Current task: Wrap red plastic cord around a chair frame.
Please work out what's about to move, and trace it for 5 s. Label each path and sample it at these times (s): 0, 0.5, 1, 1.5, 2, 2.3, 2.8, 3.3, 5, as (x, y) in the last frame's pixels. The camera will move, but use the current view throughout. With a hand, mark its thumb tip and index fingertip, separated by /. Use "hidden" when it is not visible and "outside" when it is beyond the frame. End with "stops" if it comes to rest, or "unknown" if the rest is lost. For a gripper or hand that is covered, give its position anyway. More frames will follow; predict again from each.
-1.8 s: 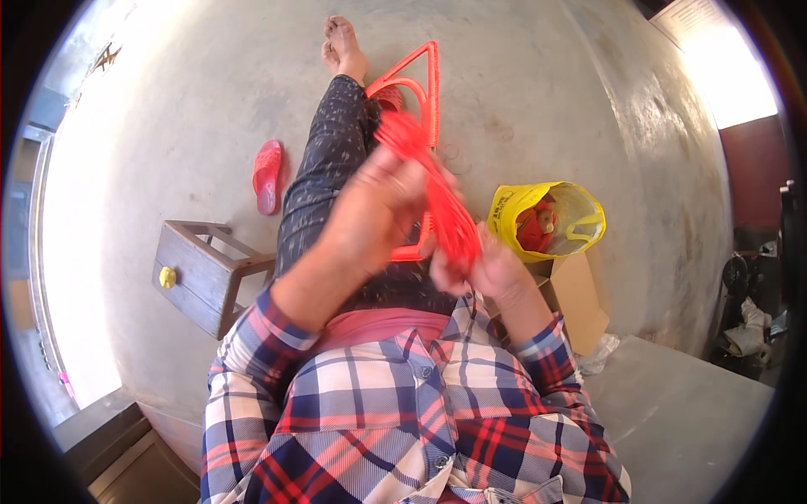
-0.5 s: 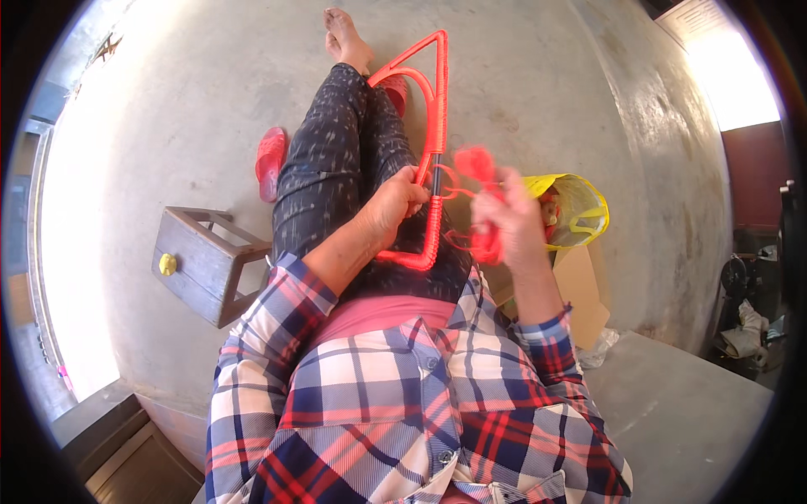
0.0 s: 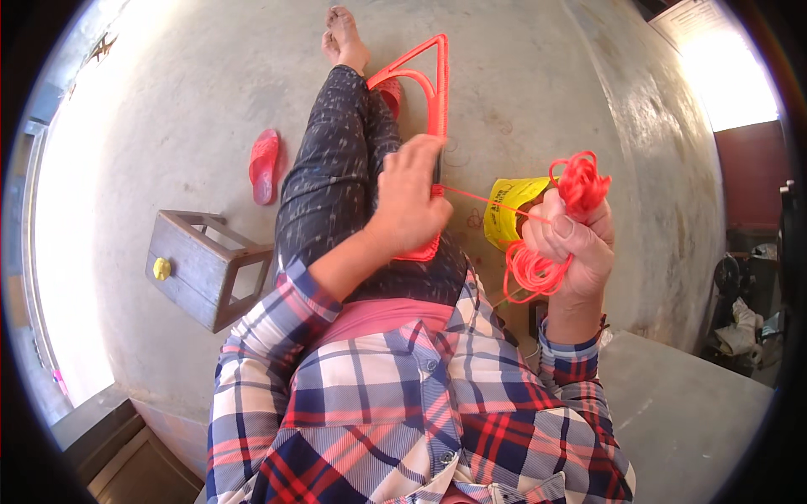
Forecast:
red plastic cord bundle: (562, 227) (436, 194) (645, 183) (655, 238) (383, 143) (409, 195) (605, 214) (700, 324) (473, 236)
left hand: (438, 182)/(439, 151) (411, 183)/(405, 191) (421, 147)/(420, 161) (413, 176)/(411, 161) (392, 132)/(405, 129) (392, 201)/(389, 198) (424, 175)/(429, 167) (437, 173)/(441, 152) (464, 211)/(474, 193)
right hand: (559, 227)/(559, 176) (426, 200)/(428, 192) (667, 182)/(666, 188) (669, 236)/(660, 223) (503, 191)/(472, 201) (430, 202)/(422, 194) (685, 177)/(658, 175) (754, 339)/(750, 287) (478, 222)/(448, 232)

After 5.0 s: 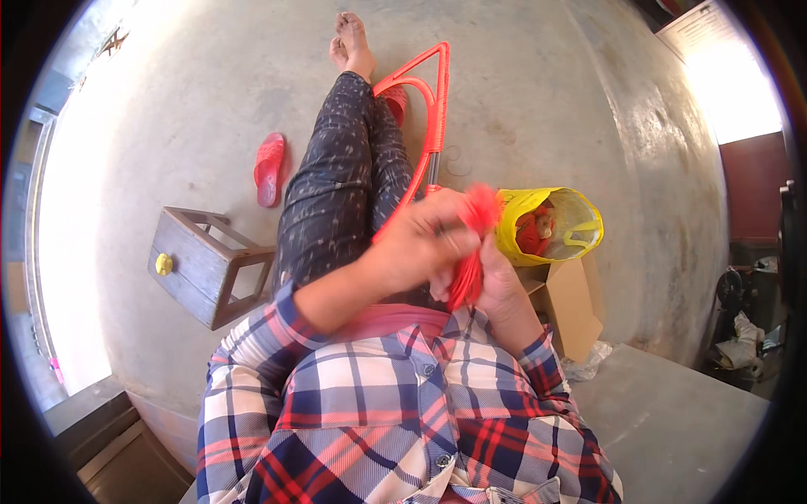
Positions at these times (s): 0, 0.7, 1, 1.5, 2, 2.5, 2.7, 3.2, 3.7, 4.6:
red plastic cord bundle: (473, 246) (522, 154) (615, 366) (473, 216) (439, 169) (650, 266) (632, 247) (390, 154) (529, 173) (495, 221)
left hand: (465, 220)/(475, 204) (418, 177)/(420, 168) (426, 181)/(428, 176) (404, 161)/(387, 164) (435, 143)/(441, 160) (426, 177)/(428, 170) (419, 181)/(413, 165) (371, 143)/(374, 131) (410, 164)/(406, 152) (430, 189)/(439, 182)
right hand: (479, 232)/(449, 241) (535, 156)/(532, 159) (688, 368)/(659, 318) (488, 220)/(477, 205) (446, 170)/(451, 147) (685, 253)/(666, 263) (658, 227)/(641, 221) (527, 167)/(499, 167) (567, 170)/(567, 174) (481, 222)/(489, 203)

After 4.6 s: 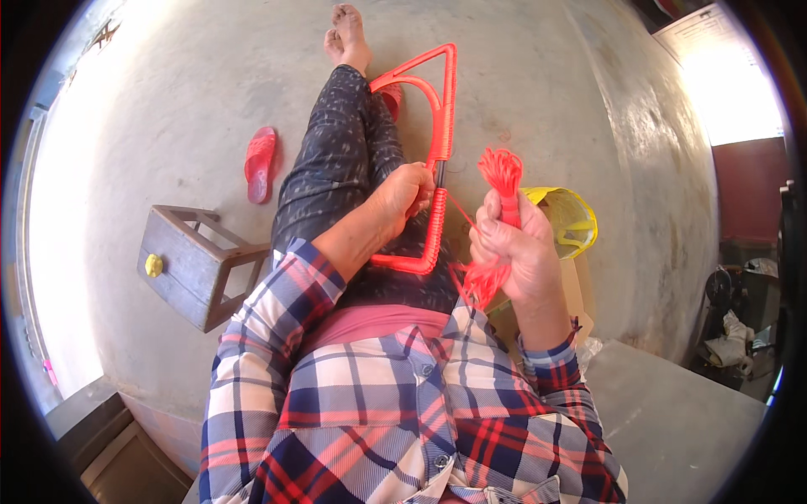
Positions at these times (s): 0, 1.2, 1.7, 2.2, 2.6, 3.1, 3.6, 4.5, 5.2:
red plastic cord bundle: (501, 224) (670, 194) (613, 237) (395, 151) (432, 176) (677, 352) (597, 236) (636, 188) (477, 243)
left hand: (430, 188)/(439, 180) (422, 156)/(423, 159) (424, 179)/(420, 167) (387, 150)/(392, 141) (418, 175)/(416, 160) (428, 174)/(432, 175) (418, 152)/(411, 151) (416, 144)/(425, 156) (478, 230)/(486, 207)
right hand: (487, 225)/(495, 206) (701, 187)/(693, 192) (629, 225)/(620, 229) (505, 169)/(486, 172) (460, 182)/(460, 184) (725, 366)/(715, 305) (578, 230)/(597, 192) (665, 168)/(651, 150) (495, 224)/(456, 240)

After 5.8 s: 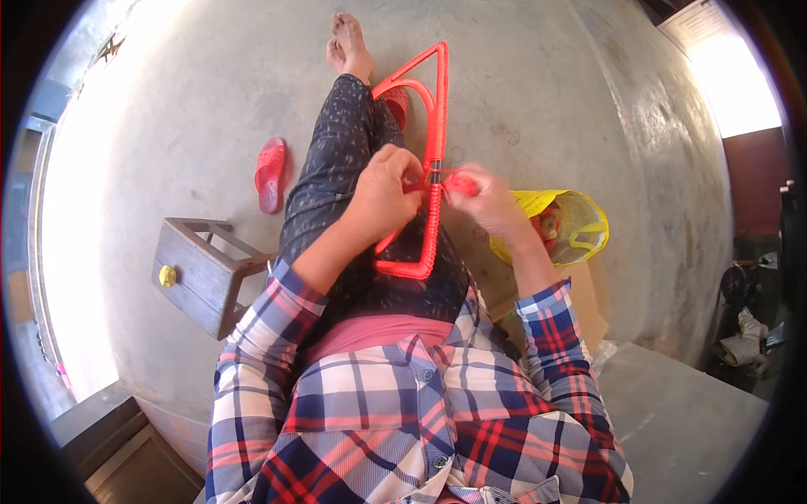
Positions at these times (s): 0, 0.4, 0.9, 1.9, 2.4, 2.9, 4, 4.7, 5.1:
red plastic cord bundle: (451, 185) (617, 204) (690, 267) (616, 164) (679, 274) (448, 211) (649, 233) (506, 230) (523, 246)
left hand: (415, 186)/(414, 172) (432, 185)/(435, 182) (443, 187)/(446, 163) (422, 145)/(422, 164) (423, 177)/(425, 170) (444, 203)/(449, 192) (428, 187)/(439, 185) (431, 193)/(436, 191) (429, 190)/(432, 185)
right hand: (445, 205)/(440, 190) (688, 172)/(668, 172) (741, 297)/(747, 235) (650, 149)/(636, 137) (701, 272)/(697, 263) (481, 225)/(450, 252) (669, 216)/(665, 202) (497, 239)/(497, 224) (515, 266)/(524, 247)

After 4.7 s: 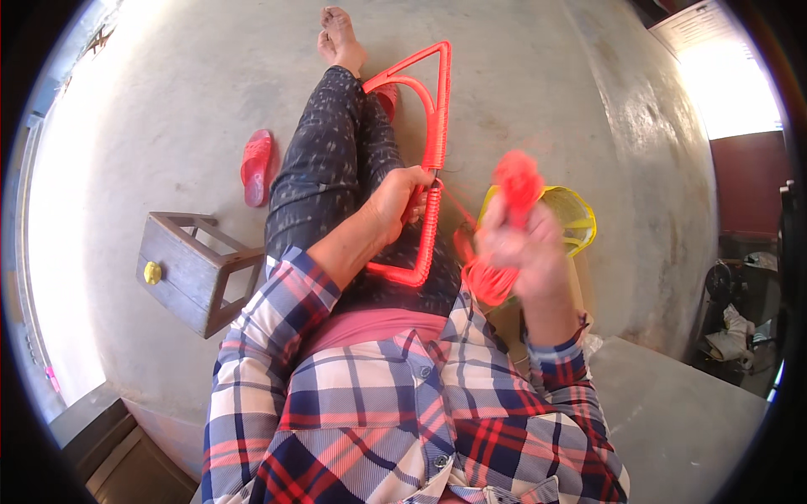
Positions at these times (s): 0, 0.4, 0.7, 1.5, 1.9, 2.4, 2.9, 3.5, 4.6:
red plastic cord bundle: (507, 227) (526, 243) (580, 258) (528, 136) (698, 293) (477, 244) (417, 194) (678, 311) (420, 170)
left hand: (427, 186)/(433, 185) (425, 184)/(429, 179) (441, 174)/(443, 155) (444, 127)/(444, 151) (426, 167)/(428, 167) (476, 244)/(476, 235) (405, 198)/(406, 195) (430, 176)/(436, 177) (419, 135)/(420, 154)
right hand: (498, 235)/(498, 220) (517, 262)/(527, 244) (583, 272)/(568, 248) (558, 144)/(542, 119) (722, 293)/(707, 298) (506, 239)/(472, 244) (433, 203)/(426, 196) (745, 272)/(717, 253) (447, 175)/(449, 158)

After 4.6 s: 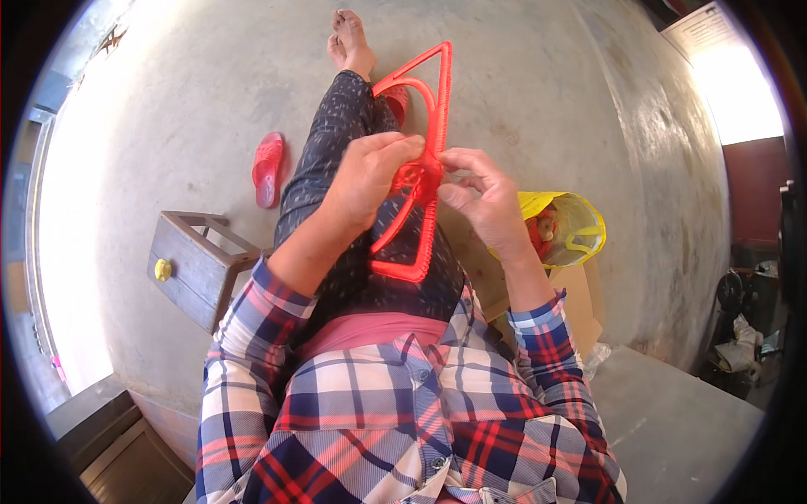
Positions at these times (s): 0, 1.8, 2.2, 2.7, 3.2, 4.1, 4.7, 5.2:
red plastic cord bundle: (419, 174) (445, 197) (539, 157) (708, 356) (455, 227) (617, 148) (601, 234) (391, 178)
left hand: (417, 139)/(418, 158) (418, 194)/(418, 185) (426, 174)/(431, 171) (432, 176)/(435, 173) (389, 176)/(384, 179) (424, 163)/(427, 161) (426, 175)/(419, 161) (372, 170)/(394, 161)
right hand: (447, 179)/(448, 161) (444, 209)/(444, 205) (583, 147)/(580, 132) unknown

